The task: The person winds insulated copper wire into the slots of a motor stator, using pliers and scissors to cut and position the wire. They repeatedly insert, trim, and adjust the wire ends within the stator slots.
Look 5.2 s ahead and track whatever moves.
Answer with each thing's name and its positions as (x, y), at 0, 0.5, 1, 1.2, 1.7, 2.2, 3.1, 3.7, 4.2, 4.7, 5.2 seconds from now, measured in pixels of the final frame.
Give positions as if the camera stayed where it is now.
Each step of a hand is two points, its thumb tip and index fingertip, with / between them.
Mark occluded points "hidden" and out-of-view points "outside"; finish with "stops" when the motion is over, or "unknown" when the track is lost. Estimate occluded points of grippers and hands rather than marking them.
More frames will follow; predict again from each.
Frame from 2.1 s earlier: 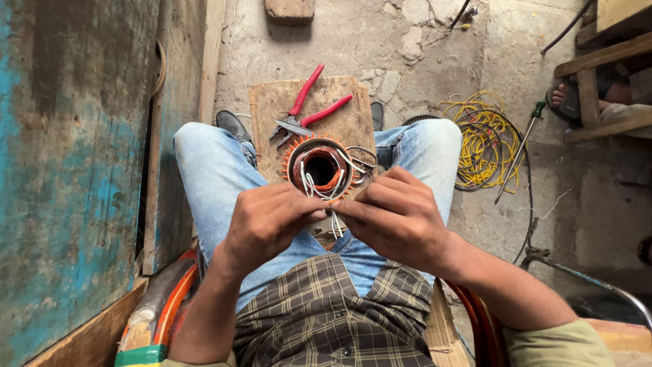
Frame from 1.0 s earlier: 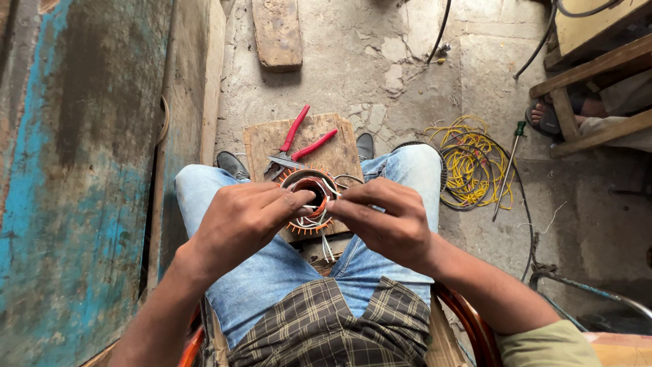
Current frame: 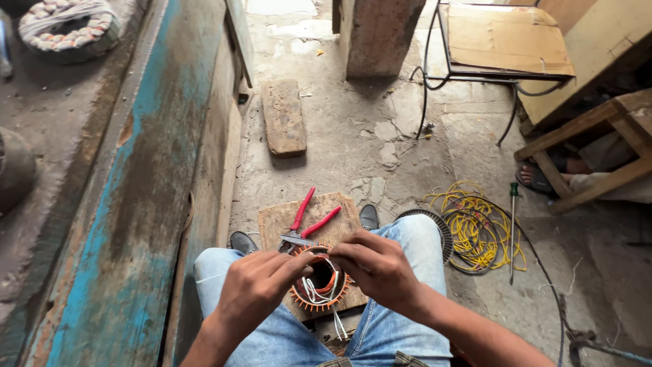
white-sleeved lead wire: (320, 254) (320, 256) (321, 260) (319, 258) (318, 256) (312, 254) (316, 259) (311, 252) (308, 247) (308, 246) (299, 242)
left hand: (304, 275)/(310, 253) (306, 270)/(307, 257) (310, 273)/(311, 263) (308, 275)/(308, 259) (307, 274)/(310, 257) (289, 266)/(300, 250) (301, 275)/(308, 260) (299, 268)/(305, 250) (289, 260)/(301, 240) (293, 265)/(303, 245) (284, 255)/(290, 239)
right hand: (335, 261)/(334, 250) (334, 266)/(333, 256) (331, 276)/(330, 259) (330, 274)/(327, 259) (327, 273)/(324, 259) (327, 268)/(322, 256) (321, 269)/(322, 262) (317, 260)/(316, 251) (318, 258)/(317, 249) (313, 261)/(315, 249) (313, 256)/(315, 246)

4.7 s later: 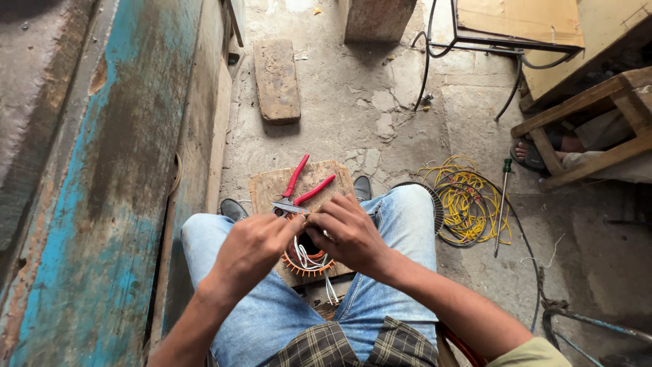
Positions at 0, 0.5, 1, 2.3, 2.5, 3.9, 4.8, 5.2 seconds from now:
left hand: (289, 236)/(300, 217) (280, 226)/(287, 210) (277, 225)/(288, 210) (278, 223)/(287, 208) (276, 224)/(285, 209) (297, 230)/(300, 217) (307, 230)/(301, 221) (306, 226)/(302, 221)
right hand: (310, 233)/(312, 221) (310, 229)/(312, 218) (316, 221)/(317, 214) (308, 227)/(309, 216) (309, 224)/(306, 214) (309, 228)/(310, 220) (316, 229)/(315, 219) (319, 227)/(316, 216)

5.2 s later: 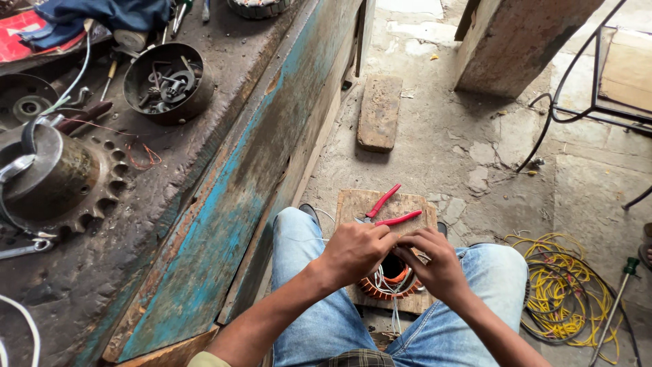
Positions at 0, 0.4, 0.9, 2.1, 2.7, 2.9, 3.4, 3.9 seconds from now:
white-sleeved lead wire: (395, 241) (397, 246) (388, 218) (403, 232) (418, 214) (413, 218) (418, 228) (449, 236)
left hand: (389, 248)/(386, 243) (388, 251)/(387, 249) (370, 229)/(366, 219) (377, 239)/(384, 226) (425, 197)/(428, 191) (423, 192)/(427, 187) (412, 247)/(413, 224) (416, 248)/(419, 239)
right hand: (398, 255)/(397, 244) (398, 256)/(397, 250) (416, 239)/(416, 235) (423, 240)/(423, 225) (408, 236)/(407, 225) (406, 244)/(405, 232) (417, 238)/(423, 235) (434, 243)/(430, 234)

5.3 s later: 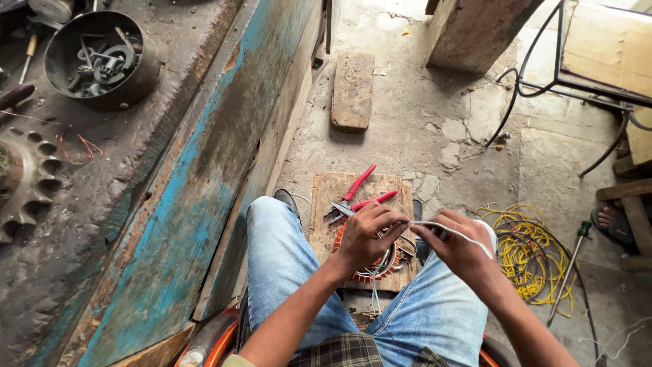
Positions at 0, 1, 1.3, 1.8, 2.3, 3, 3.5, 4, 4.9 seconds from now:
white-sleeved lead wire: (443, 226) (421, 231) (479, 230) (481, 220) (483, 221) (478, 227) (490, 223) (488, 224) (424, 228)
left hand: (407, 228)/(406, 221) (413, 233)/(413, 224) (410, 233)/(410, 227) (405, 233)/(403, 224) (398, 239)/(400, 229) (400, 237)/(400, 227) (403, 242)/(404, 232) (402, 237)/(402, 228) (396, 236)/(397, 226)
right hand: (419, 234)/(424, 229) (419, 240)/(422, 227) (423, 247)/(421, 234) (416, 237)/(415, 227) (416, 239)/(411, 230) (416, 242)/(413, 233) (411, 239)/(419, 236) (416, 244)/(415, 233) (413, 234)/(407, 224)

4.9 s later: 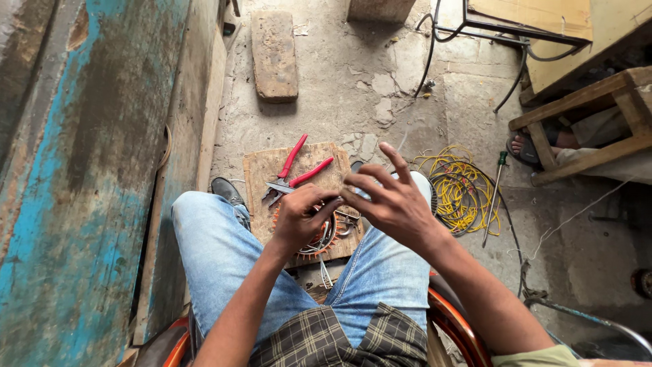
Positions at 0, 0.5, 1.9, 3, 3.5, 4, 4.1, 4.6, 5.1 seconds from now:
white-sleeved lead wire: (365, 192) (354, 189) (307, 161) (298, 156) (301, 159) (302, 162) (302, 164) (323, 177) (352, 226)
left hand: (340, 205)/(338, 194) (342, 203)/(341, 188) (299, 90)/(315, 112) (289, 87)/(303, 105) (272, 82)/(288, 94) (301, 136)/(307, 137) (295, 129)/(299, 135) (310, 182)/(316, 165) (323, 226)/(325, 205)
right hand: (354, 200)/(347, 191) (369, 168)/(363, 163) (315, 191)/(312, 183) (306, 194)/(306, 189) (309, 188)/(305, 185) (308, 189)/(305, 185) (307, 192)/(304, 187) (322, 197)/(317, 187) (342, 223)/(334, 214)

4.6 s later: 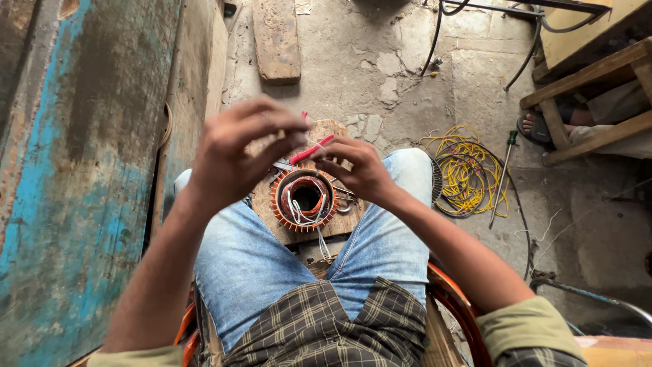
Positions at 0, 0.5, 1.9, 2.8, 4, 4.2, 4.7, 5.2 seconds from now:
white-sleeved lead wire: (319, 147) (349, 195) (333, 171) (335, 164) (335, 162) (327, 157) (312, 155) (299, 172)
left hand: (301, 141)/(305, 124) (319, 195)/(322, 174) (307, 159)/(305, 139) (322, 241)/(313, 244) (316, 240)/(317, 241) (317, 241)/(317, 242) stops
right hand: (318, 167)/(314, 156) (338, 192)/(330, 183) (338, 231)/(336, 225) (326, 203)/(327, 197) (327, 199)/(330, 195) (323, 192)/(328, 190) (314, 198)/(322, 191) (303, 213)/(322, 205)

